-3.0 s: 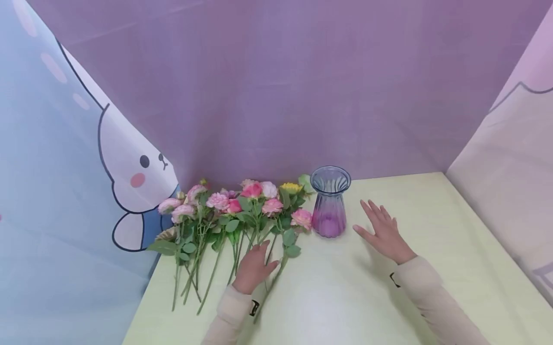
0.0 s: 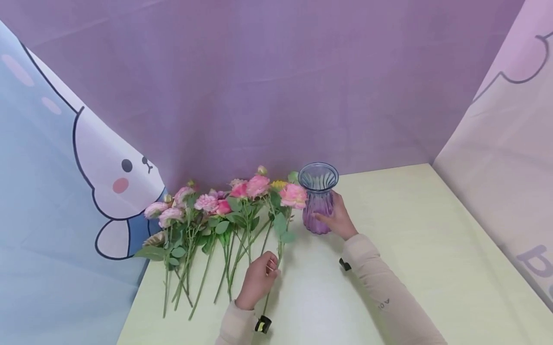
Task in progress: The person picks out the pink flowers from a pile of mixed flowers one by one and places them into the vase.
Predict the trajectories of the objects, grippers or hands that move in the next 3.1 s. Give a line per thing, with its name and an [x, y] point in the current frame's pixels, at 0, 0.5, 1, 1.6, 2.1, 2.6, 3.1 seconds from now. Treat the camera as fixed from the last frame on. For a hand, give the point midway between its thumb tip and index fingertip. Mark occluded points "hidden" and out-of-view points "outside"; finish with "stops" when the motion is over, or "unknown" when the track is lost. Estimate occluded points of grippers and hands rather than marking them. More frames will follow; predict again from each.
pink-yellow peony stem with bud: [279, 223] [278, 209] [290, 190] [303, 160] [309, 122] [311, 92] [312, 89]
left hand: [276, 269] [279, 255] [289, 235] [300, 205] [307, 172] [313, 147] [315, 140]

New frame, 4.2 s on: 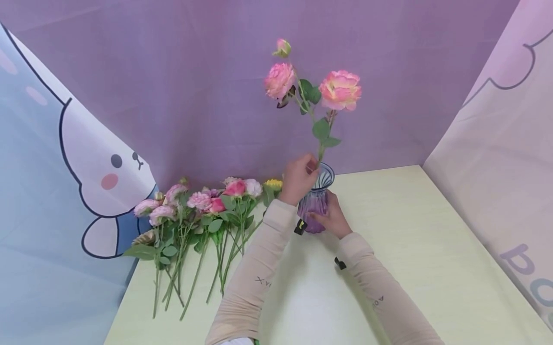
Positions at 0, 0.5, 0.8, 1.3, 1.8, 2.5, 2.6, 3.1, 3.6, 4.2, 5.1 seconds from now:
pink-yellow peony stem with bud: [320, 127] [324, 132] [328, 136] [350, 148] [345, 147] [331, 152] stops
left hand: [317, 168] [318, 174] [318, 176] [318, 181] [315, 184] [301, 168] [292, 170] [251, 208] [238, 237] [240, 243] [243, 243]

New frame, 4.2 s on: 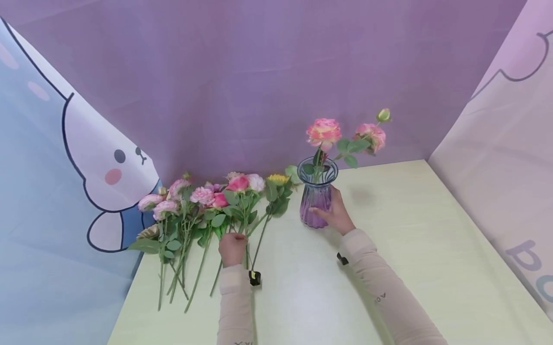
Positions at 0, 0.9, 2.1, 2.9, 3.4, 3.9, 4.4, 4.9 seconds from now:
deep pink rose stem: [238, 214] [240, 213] [254, 181] [276, 144] [281, 121] [287, 116] [294, 126] [296, 131]
left hand: [244, 239] [246, 238] [261, 206] [282, 171] [292, 150] [297, 144] [301, 152] [302, 156]

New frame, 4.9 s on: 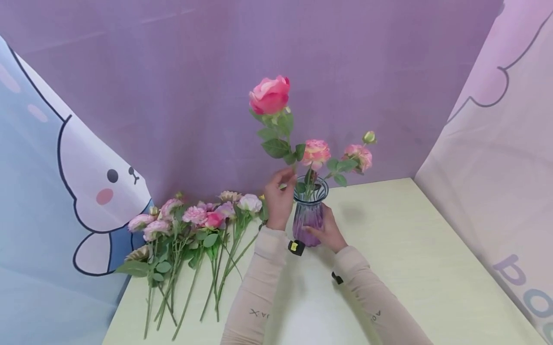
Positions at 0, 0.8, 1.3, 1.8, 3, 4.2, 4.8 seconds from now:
deep pink rose stem: [288, 149] [294, 159] [301, 161] [316, 170] [336, 194] stops
left hand: [293, 173] [298, 180] [301, 182] [307, 187] [309, 189] [231, 235] [185, 260]

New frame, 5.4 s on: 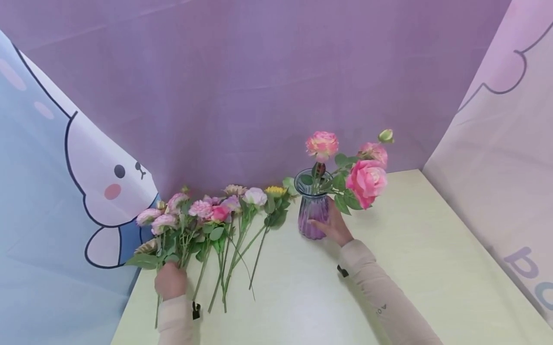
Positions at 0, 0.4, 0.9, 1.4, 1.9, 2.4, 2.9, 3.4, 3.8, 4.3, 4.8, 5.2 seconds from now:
light pink peony stem with bud: [186, 241] [186, 241] [186, 240] [187, 237] [188, 232] [194, 222] [205, 209] [218, 197] [240, 185] [263, 167] [271, 142] [268, 131]
left hand: [177, 272] [177, 265] [178, 265] [180, 265] [183, 261] [189, 250] [203, 237] [219, 225] [241, 213] [263, 195] [278, 176] [282, 164]

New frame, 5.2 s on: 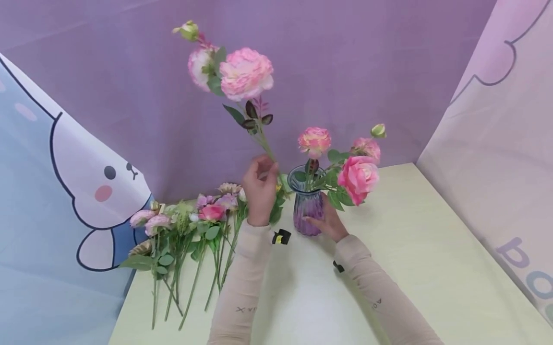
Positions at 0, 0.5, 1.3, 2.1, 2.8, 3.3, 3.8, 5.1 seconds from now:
light pink peony stem with bud: [257, 129] [267, 118] [289, 136] [303, 150] [308, 153] [308, 162] [311, 166] [313, 169]
left hand: [274, 162] [282, 151] [296, 164] [305, 176] [307, 169] [304, 166] [299, 178] [293, 183]

